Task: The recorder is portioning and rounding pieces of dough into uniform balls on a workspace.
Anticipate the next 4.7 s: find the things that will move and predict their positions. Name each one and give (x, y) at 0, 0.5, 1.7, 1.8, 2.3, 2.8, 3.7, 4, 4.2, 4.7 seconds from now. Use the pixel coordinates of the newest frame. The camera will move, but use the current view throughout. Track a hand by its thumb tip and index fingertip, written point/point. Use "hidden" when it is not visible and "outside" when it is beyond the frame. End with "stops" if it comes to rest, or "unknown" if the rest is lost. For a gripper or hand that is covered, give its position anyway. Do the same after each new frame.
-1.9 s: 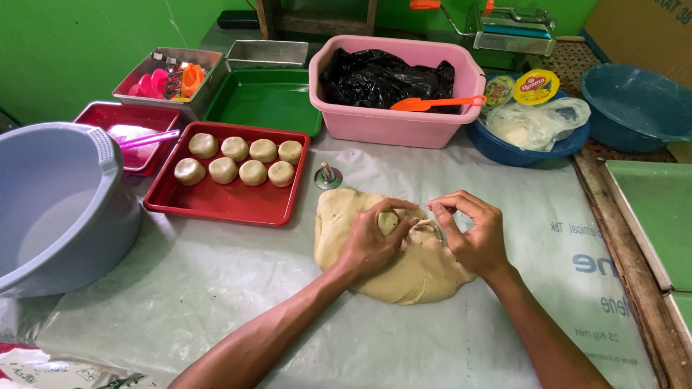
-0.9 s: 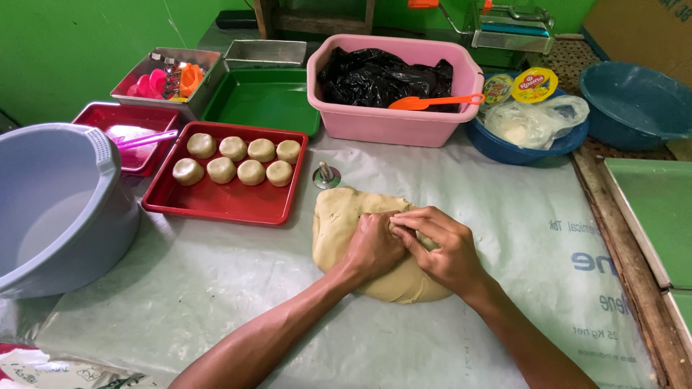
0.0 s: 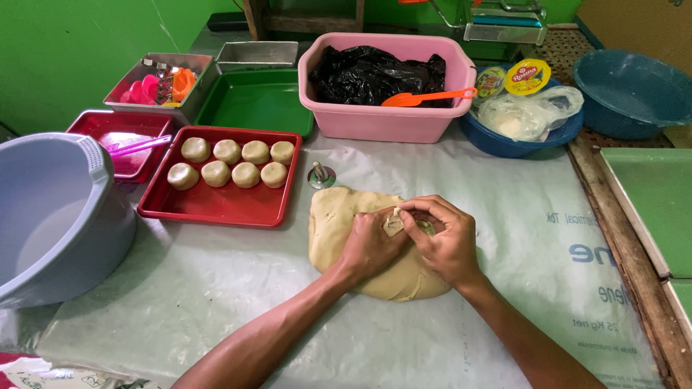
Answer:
left hand: (406, 223)/(400, 240) (409, 232)/(395, 238) (407, 231)/(397, 234) (410, 232)/(402, 232) (393, 212)/(397, 228) (390, 213)/(397, 230) (404, 221)/(398, 232) stops
right hand: (399, 213)/(399, 207) (400, 219)/(393, 215) (400, 223)/(397, 219) (410, 217)/(407, 213) (411, 219)/(410, 215) (410, 218)/(411, 224) (411, 212)/(409, 204) (407, 222)/(407, 197) (408, 223)/(405, 201) (405, 219)/(406, 214)

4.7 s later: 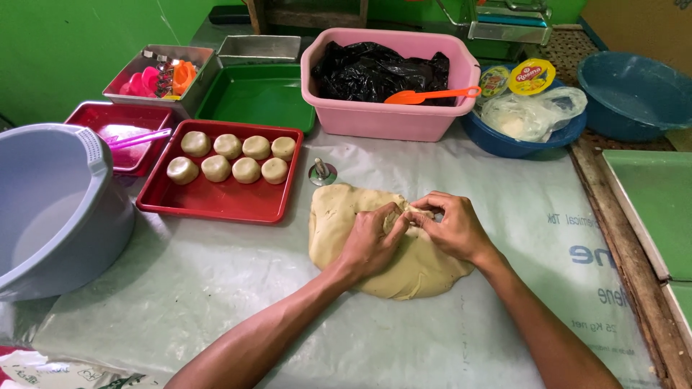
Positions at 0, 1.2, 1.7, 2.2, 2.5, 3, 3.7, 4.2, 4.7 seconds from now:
small dough ball: (389, 221) (389, 218) hidden hidden hidden (372, 206) (361, 221) (365, 220) hidden
left hand: (406, 217)/(399, 231) (406, 215)/(401, 228) (360, 181)/(412, 190) (348, 178)/(414, 194) (352, 180)/(403, 180) (355, 173)/(388, 180) (362, 178)/(371, 222) (366, 178)/(368, 225) (343, 175)/(403, 210)
right hand: (408, 217)/(408, 211) (408, 219)/(418, 214) (368, 241)/(373, 199) (430, 157)/(424, 210) (454, 162)/(431, 212) (382, 202)/(365, 176) (408, 188)/(380, 182) (406, 191)/(381, 191) (386, 205)/(384, 189)

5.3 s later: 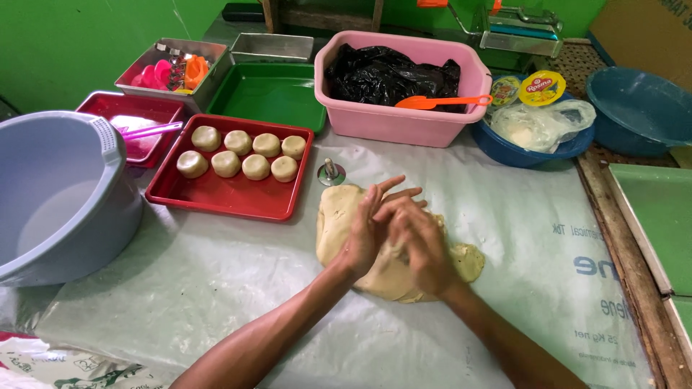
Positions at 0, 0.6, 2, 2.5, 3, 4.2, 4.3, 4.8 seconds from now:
small dough ball: hidden (410, 235) (428, 235) (417, 235) hidden hidden hidden (393, 213)
left hand: (368, 186)/(403, 174) (388, 208)/(390, 172) (419, 223)/(421, 185) (386, 213)/(399, 170) (359, 189)/(371, 156) (413, 199)/(423, 235) (408, 196)/(421, 225) (405, 198)/(398, 184)
right hand: (401, 220)/(389, 240) (390, 253)/(383, 194) (451, 187)/(445, 142) (415, 246)/(422, 158) (377, 235)/(365, 198) (399, 215)/(408, 177) (397, 222)/(399, 184) (382, 233)/(393, 195)

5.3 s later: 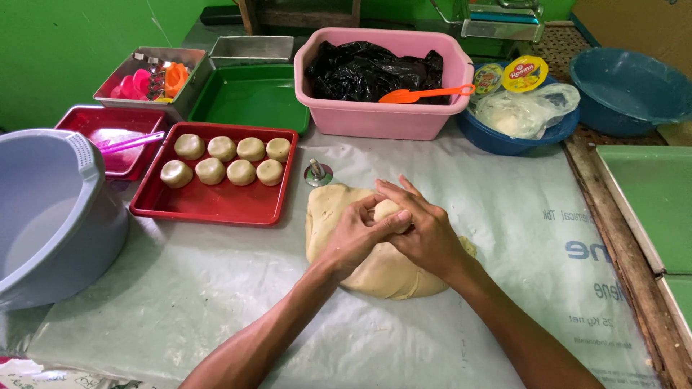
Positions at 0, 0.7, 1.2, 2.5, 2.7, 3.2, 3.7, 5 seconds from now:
small dough ball: (388, 213) (396, 214) (404, 224) (392, 216) (390, 214) (392, 225) (398, 226) (379, 206)
left hand: (405, 218)/(398, 209) (411, 229)/(405, 232) (406, 215)/(409, 226) (391, 210)/(393, 216) (403, 216)/(398, 217) (397, 232)/(393, 218) (404, 230)/(397, 227) (366, 187)/(384, 198)
right hand: (377, 227)/(377, 189) (379, 222)/(388, 203) (375, 230)/(381, 215) (375, 233)/(368, 191) (384, 233)/(371, 180) (373, 243)/(371, 196) (373, 239)/(373, 209) (385, 207)/(376, 185)

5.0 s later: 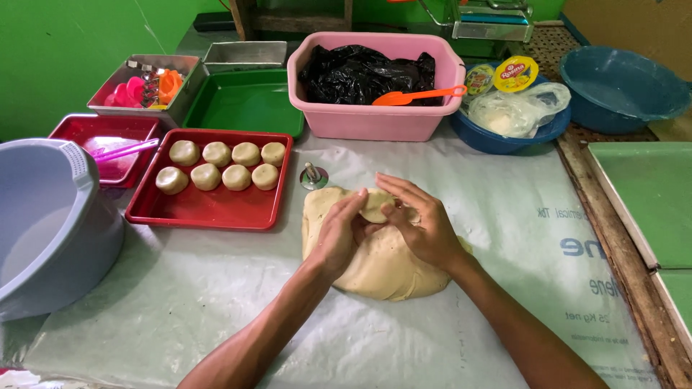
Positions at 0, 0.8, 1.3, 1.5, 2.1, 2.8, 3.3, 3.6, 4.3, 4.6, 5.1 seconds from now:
small dough ball: (376, 206) (381, 206) (384, 216) (384, 218) (373, 218) (367, 220) (372, 216) (371, 217) (381, 220) (387, 224) (385, 231)
left hand: (363, 188)/(381, 199) (382, 194)/(395, 199) (367, 187)/(395, 200) (364, 186)/(395, 203) (380, 192)/(368, 198) (403, 232)/(388, 197) (397, 235)/(372, 186) (401, 236)/(380, 192) (395, 233)/(371, 182) (396, 235)/(369, 182) (396, 227)/(374, 188)
right hand: (382, 208)/(373, 186) (400, 198)/(377, 183) (381, 204)/(371, 196) (379, 210)/(371, 200) (365, 226)/(369, 207) (368, 232)/(361, 219) (368, 231)/(363, 210) (367, 229)/(360, 199) (372, 229)/(373, 208) (376, 239)/(372, 214) (369, 245)/(359, 215)

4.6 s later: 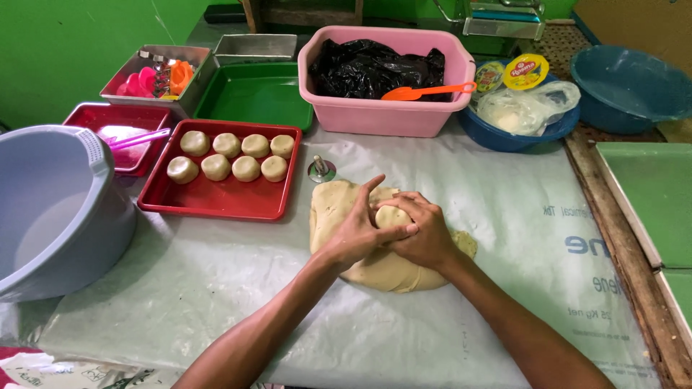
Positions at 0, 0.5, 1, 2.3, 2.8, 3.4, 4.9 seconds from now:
left hand: (402, 229)/(375, 176) (402, 221)/(380, 182) (394, 204)/(365, 180) (404, 222)/(378, 183) (409, 234)/(382, 177) (406, 231)/(373, 175) (410, 229)/(393, 200)
right hand: (382, 232)/(379, 208) (375, 238)/(366, 208) (381, 223)/(381, 200) (372, 240)/(373, 221) (375, 242)/(370, 211) (374, 237)/(367, 202) (378, 228)/(374, 196)

